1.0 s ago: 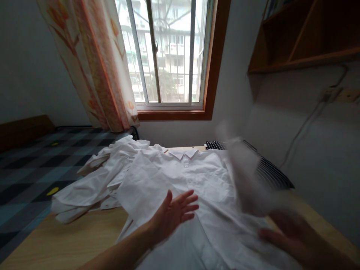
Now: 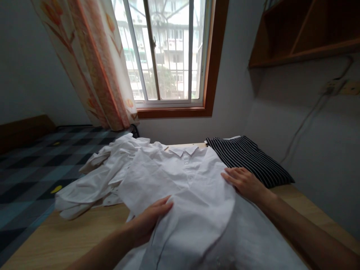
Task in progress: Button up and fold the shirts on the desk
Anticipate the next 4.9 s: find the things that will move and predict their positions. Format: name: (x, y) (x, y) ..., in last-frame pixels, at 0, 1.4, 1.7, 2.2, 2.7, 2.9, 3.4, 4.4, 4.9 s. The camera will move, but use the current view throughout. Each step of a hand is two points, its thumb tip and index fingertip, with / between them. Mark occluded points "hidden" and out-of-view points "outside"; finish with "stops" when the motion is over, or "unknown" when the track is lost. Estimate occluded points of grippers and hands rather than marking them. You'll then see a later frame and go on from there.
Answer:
white button-up shirt: (194, 204) (195, 199) (198, 201) (200, 199) (203, 200) (198, 199) (192, 201) (193, 215) (194, 210)
left hand: (175, 207)/(184, 208) (224, 147)/(221, 144) (220, 156)/(222, 149) (230, 150)/(229, 145) (229, 149)/(230, 141) (242, 174)/(238, 159) outside/(209, 236) outside unknown
right hand: (235, 180)/(222, 175) (245, 174)/(239, 168) (251, 170)/(246, 166) (251, 175)/(242, 170) (254, 176)/(246, 168) (260, 175)/(253, 168) (226, 168)/(225, 159) (211, 168)/(213, 157) (202, 204)/(195, 189)

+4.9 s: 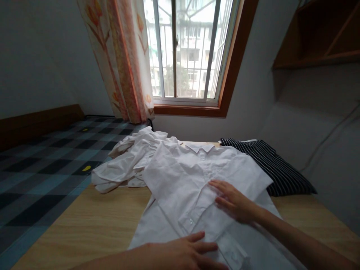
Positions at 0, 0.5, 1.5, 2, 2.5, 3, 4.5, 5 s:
white button-up shirt: (207, 201) (205, 195) (206, 190) (206, 191) (209, 183) (211, 192) (223, 203) (225, 203)
right hand: (216, 196)/(209, 182) (243, 152)/(245, 153) (237, 146)/(244, 141) (216, 179)/(219, 167) (195, 228)/(186, 198) (184, 232)/(180, 203) unknown

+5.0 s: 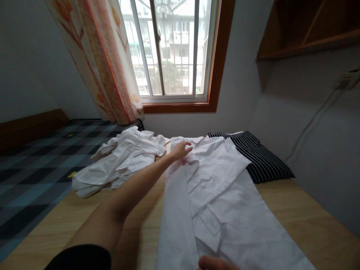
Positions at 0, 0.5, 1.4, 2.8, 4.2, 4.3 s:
white button-up shirt: (211, 197) (208, 191) (203, 184) (202, 181) (202, 193) (200, 195)
left hand: (192, 149)/(192, 146) (187, 164)/(186, 154) (184, 148)/(178, 143) (180, 142)/(179, 144) unknown

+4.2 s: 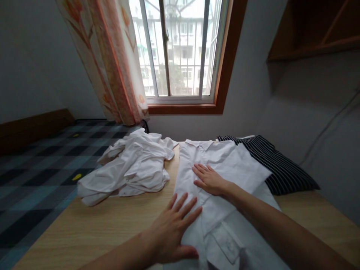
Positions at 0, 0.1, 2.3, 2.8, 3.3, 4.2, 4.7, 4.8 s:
white button-up shirt: (217, 202) (215, 204) (207, 205) (205, 200) (203, 193) stops

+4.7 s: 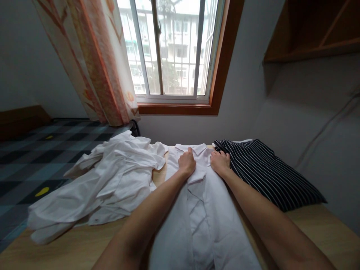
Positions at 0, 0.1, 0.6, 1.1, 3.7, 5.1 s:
white button-up shirt: (199, 208) (199, 208) (198, 209) (199, 218) (201, 213) (204, 215)
left hand: (189, 157)/(191, 152) (188, 158)/(191, 153) (212, 189)/(211, 176) (200, 188)/(208, 176) (173, 157)/(170, 156) (214, 167)/(212, 169)
right hand: (212, 156)/(211, 156) (214, 157)/(212, 156) (201, 159)/(202, 152) (211, 196)/(209, 179) (214, 167)/(216, 162) outside/(246, 260)

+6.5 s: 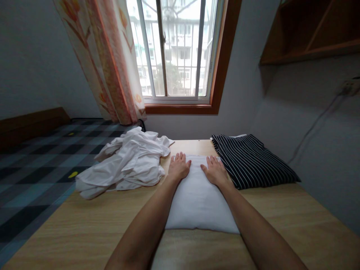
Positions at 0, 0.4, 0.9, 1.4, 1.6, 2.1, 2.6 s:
white button-up shirt: (199, 191) (200, 190) (197, 189) (198, 192) (197, 192) (209, 188) (252, 143)
left hand: (190, 161)/(186, 155) (187, 167)/(189, 158) (192, 225)/(188, 189) (169, 201)/(169, 187) (171, 191)/(172, 190) (185, 196)/(190, 168) (238, 159)/(229, 146)
right hand: (202, 166)/(207, 158) (208, 166)/(214, 158) (202, 205)/(201, 182) (232, 208)/(231, 192) (229, 193)/(228, 188) (233, 181)/(222, 165) unknown

